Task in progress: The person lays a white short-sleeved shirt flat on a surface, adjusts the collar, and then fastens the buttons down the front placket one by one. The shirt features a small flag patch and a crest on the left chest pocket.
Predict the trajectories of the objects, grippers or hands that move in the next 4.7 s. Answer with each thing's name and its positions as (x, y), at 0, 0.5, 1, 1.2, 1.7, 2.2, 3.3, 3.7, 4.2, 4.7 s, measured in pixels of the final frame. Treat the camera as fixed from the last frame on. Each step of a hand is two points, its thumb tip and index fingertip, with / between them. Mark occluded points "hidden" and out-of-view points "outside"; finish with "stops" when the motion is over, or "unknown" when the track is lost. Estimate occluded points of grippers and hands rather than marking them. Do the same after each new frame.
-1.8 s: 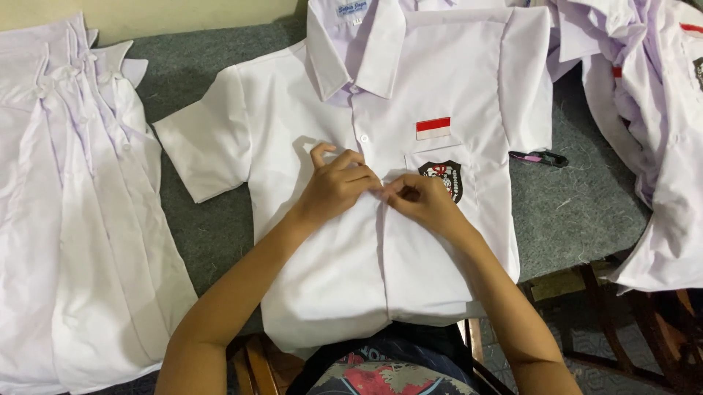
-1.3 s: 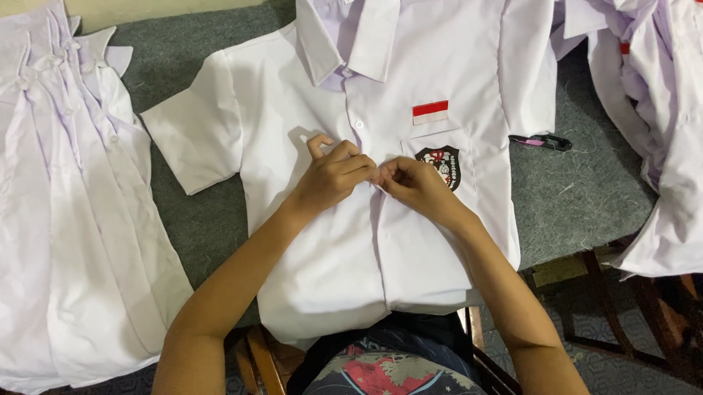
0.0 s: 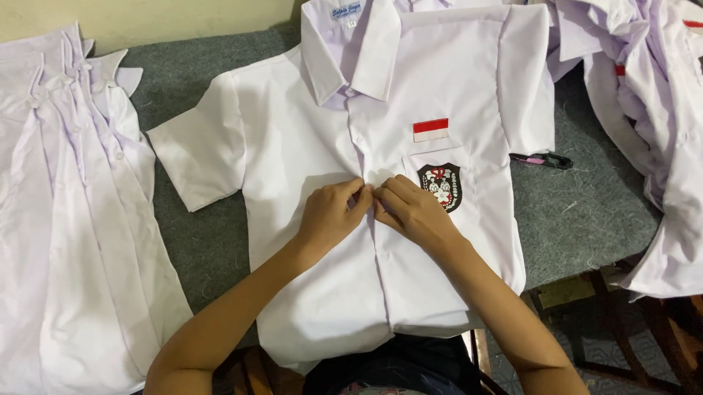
left hand: (368, 190)/(360, 207) (367, 188)/(355, 203) (370, 188)/(355, 206) (370, 189)/(356, 204) (370, 191)/(357, 204) (370, 191)/(357, 204) (373, 205)/(365, 206) (372, 204)/(364, 206) (372, 195)/(364, 205) (369, 194)/(356, 209)

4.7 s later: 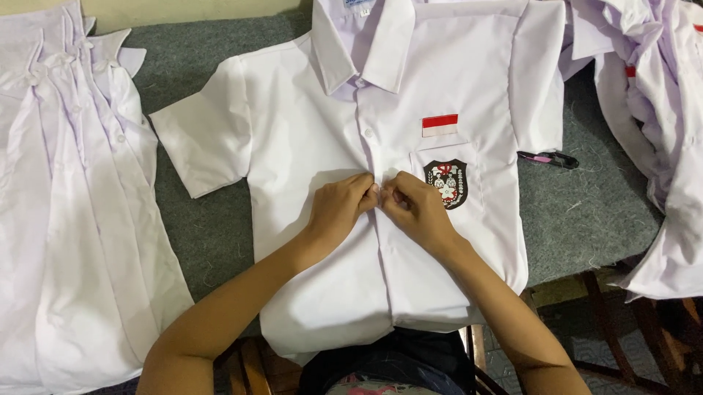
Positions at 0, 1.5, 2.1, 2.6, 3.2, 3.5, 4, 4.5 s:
white short-sleeved shirt with flag patch and crest: (377, 187) (380, 186) (383, 171) (378, 160) (378, 161) (375, 164) (381, 162) (382, 166)
left hand: (377, 186)/(363, 200) (274, 133)/(243, 150) (235, 87)/(227, 108) (246, 82)/(230, 89) (392, 62)/(375, 47) (380, 38)/(371, 18) outside (376, 32)/(363, 20)
right hand: (384, 195)/(388, 198) (498, 135)/(518, 154) (549, 104)/(562, 135) (516, 95)/(534, 103) (368, 220)/(390, 213) (399, 226)/(397, 230) (378, 234)/(393, 238) (397, 227)/(406, 232)

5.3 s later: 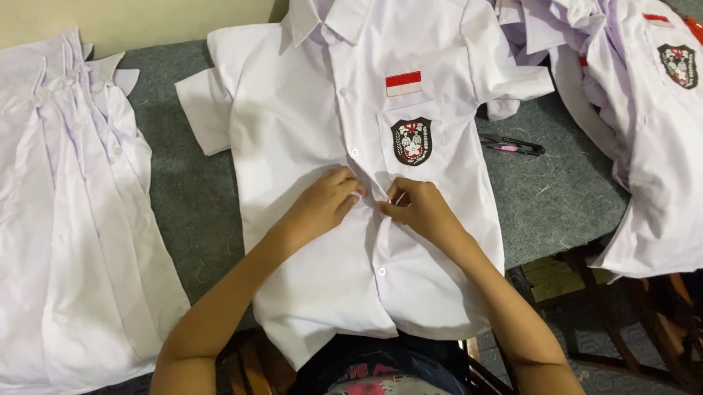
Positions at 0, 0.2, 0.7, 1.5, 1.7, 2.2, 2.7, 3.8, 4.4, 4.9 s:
left hand: (355, 198)/(360, 192) (356, 193)/(358, 190) (362, 198)/(355, 195) (365, 202)/(357, 198) (367, 200)/(356, 197) (367, 199)/(366, 192) (367, 201)/(362, 197) (358, 189)/(365, 200) (369, 193)/(361, 195) (368, 194)/(361, 199)
right hand: (379, 209)/(389, 206) (379, 211)/(388, 206) (377, 211)/(383, 214) (379, 204)/(377, 200) (376, 205)/(375, 200) (369, 208)/(381, 203) (371, 209)/(380, 202) (376, 206)/(382, 198) (373, 205)/(382, 198) (381, 204)/(375, 207)

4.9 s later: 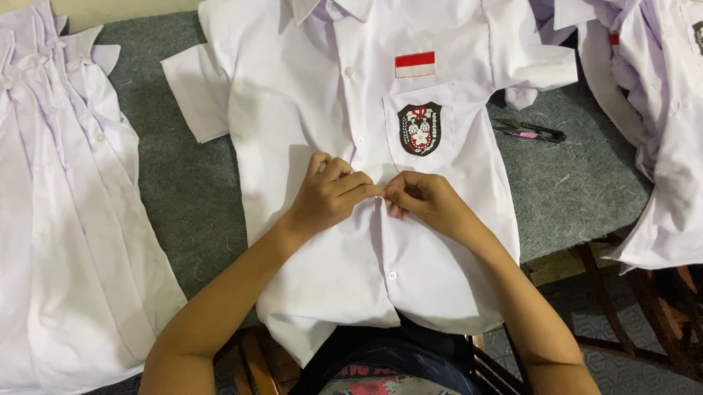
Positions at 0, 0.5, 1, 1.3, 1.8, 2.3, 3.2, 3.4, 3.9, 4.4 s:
left hand: (379, 186)/(371, 192) (377, 189)/(369, 196) (378, 184)/(361, 207) (375, 184)/(363, 206) (374, 185)/(360, 206) (374, 181)/(364, 201) (374, 186)/(360, 193) (370, 190)/(362, 185) (378, 194)/(367, 186) (365, 185)/(358, 179)

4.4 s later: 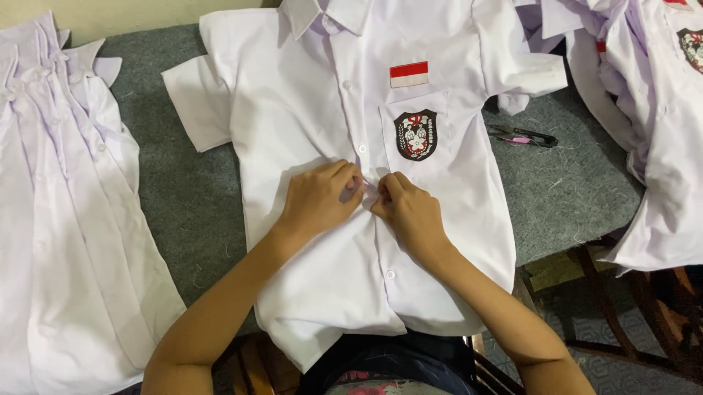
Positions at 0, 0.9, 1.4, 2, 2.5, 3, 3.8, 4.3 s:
white short-sleeved shirt with flag patch and crest: (364, 156) (362, 152) (368, 134) (361, 135) (360, 141) stops
left hand: (361, 190)/(354, 184) (242, 114)/(226, 110) (195, 55)/(162, 40) (296, 163)/(298, 139) (332, 303)/(325, 245) (271, 331)/(272, 301) (264, 332)/(259, 340) (257, 345)/(254, 346)
right hand: (380, 199)/(385, 195) (491, 80)/(497, 78) outside (419, 156)/(420, 135) (366, 277)/(349, 235) (351, 240)/(324, 235) (220, 123)/(209, 93) (224, 117)/(209, 92)

